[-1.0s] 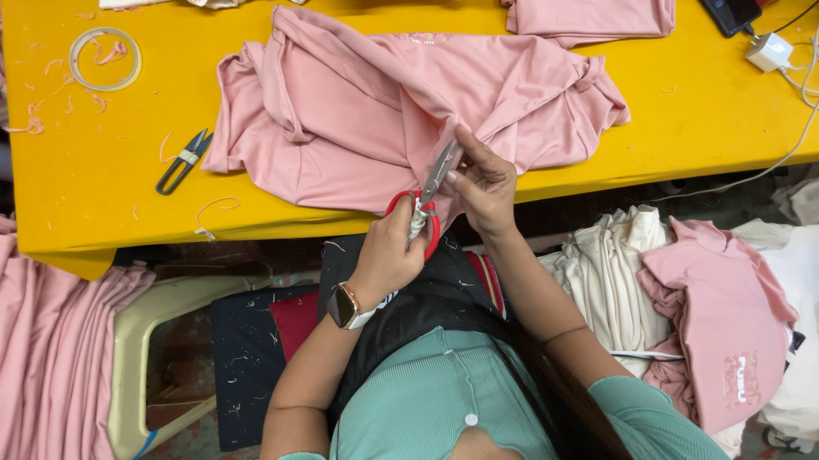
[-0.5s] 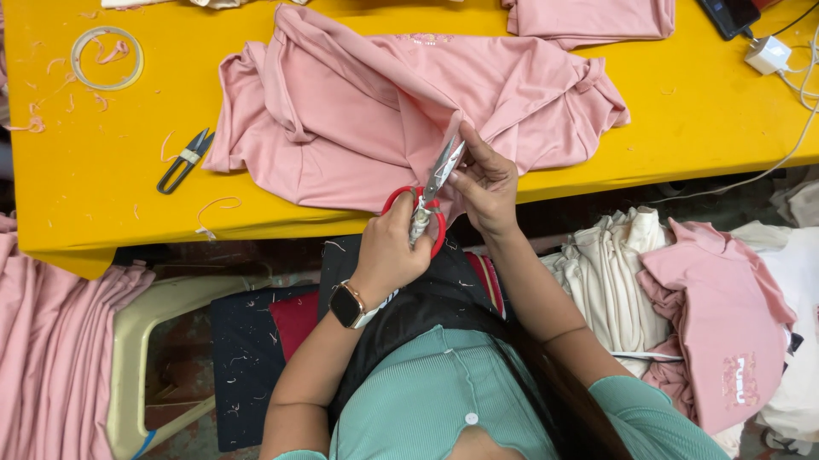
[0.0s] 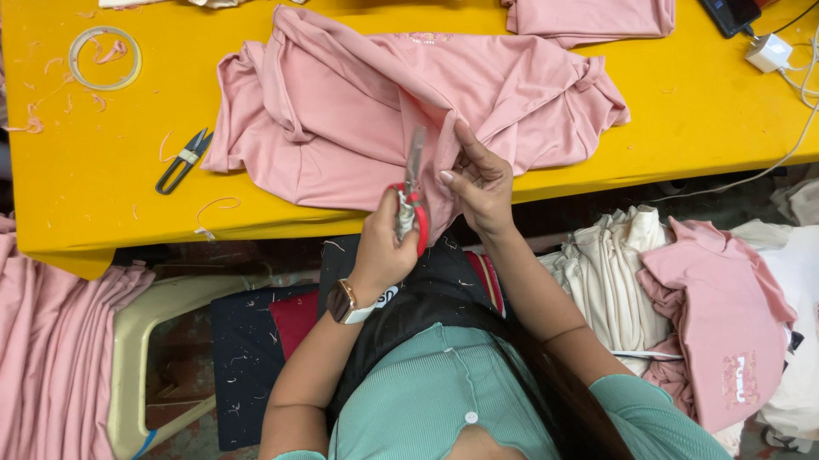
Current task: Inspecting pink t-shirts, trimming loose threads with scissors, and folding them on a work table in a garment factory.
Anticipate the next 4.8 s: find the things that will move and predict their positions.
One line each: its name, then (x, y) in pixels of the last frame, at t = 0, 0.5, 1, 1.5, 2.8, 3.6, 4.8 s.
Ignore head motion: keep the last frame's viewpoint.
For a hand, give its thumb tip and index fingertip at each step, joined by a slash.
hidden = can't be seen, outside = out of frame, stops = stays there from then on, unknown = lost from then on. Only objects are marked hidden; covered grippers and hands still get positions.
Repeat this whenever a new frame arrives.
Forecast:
red-handled scissors: (411, 195) (426, 206) (417, 233) (56, 142) (333, 251) (395, 246) (426, 220)
pink t-shirt: (409, 115) (412, 113) (422, 125) (427, 99) (422, 128) (430, 125) (438, 125)
left hand: (415, 227)/(414, 197) (446, 230)/(436, 204) (426, 264)/(420, 241) (175, 135)/(120, 133) (368, 262)/(352, 248) (426, 268)/(408, 248) (416, 250)/(416, 222)
right hand: (440, 175)/(463, 122) (406, 133)/(393, 108) (297, 18)/(285, 4) unknown

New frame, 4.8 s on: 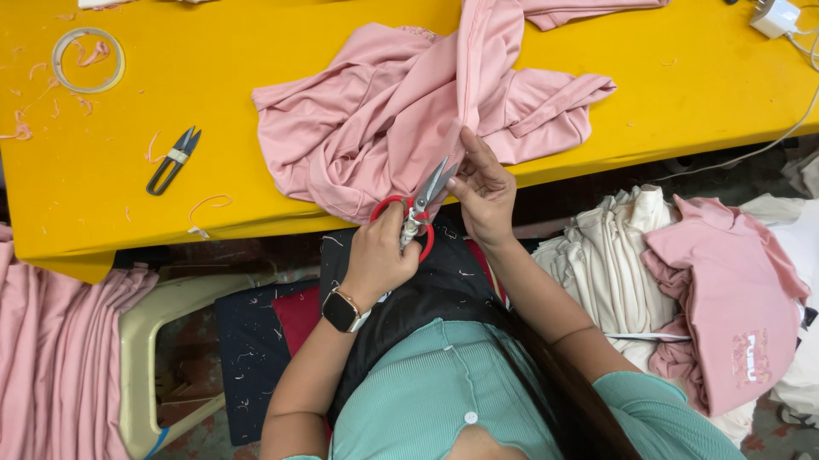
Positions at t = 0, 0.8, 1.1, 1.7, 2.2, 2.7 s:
left hand: (409, 242)/(407, 214) (415, 242)/(415, 213) (420, 239)/(420, 213) (421, 238)/(422, 207) (419, 235)/(419, 202) (414, 236)/(414, 213)

